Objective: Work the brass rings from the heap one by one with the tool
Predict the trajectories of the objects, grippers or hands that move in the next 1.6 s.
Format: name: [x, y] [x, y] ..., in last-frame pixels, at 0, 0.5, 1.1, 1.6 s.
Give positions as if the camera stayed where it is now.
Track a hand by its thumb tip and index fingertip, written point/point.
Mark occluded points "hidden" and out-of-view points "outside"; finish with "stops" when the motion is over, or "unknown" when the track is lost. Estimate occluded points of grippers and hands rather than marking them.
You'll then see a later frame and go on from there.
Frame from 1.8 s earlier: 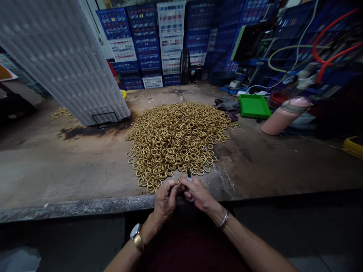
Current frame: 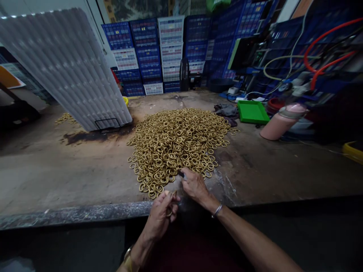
small dark-handled metal tool: [183, 175] [173, 164] [186, 179] [184, 180]
brass ring: [173, 196] [163, 207] hidden hidden
left hand: [173, 193]/[175, 200] [163, 191]/[167, 199] [171, 181]/[174, 185] [176, 186]/[176, 191]
right hand: [183, 177]/[180, 175] [172, 165]/[172, 166] [176, 184]/[178, 188] [175, 182]/[178, 188]

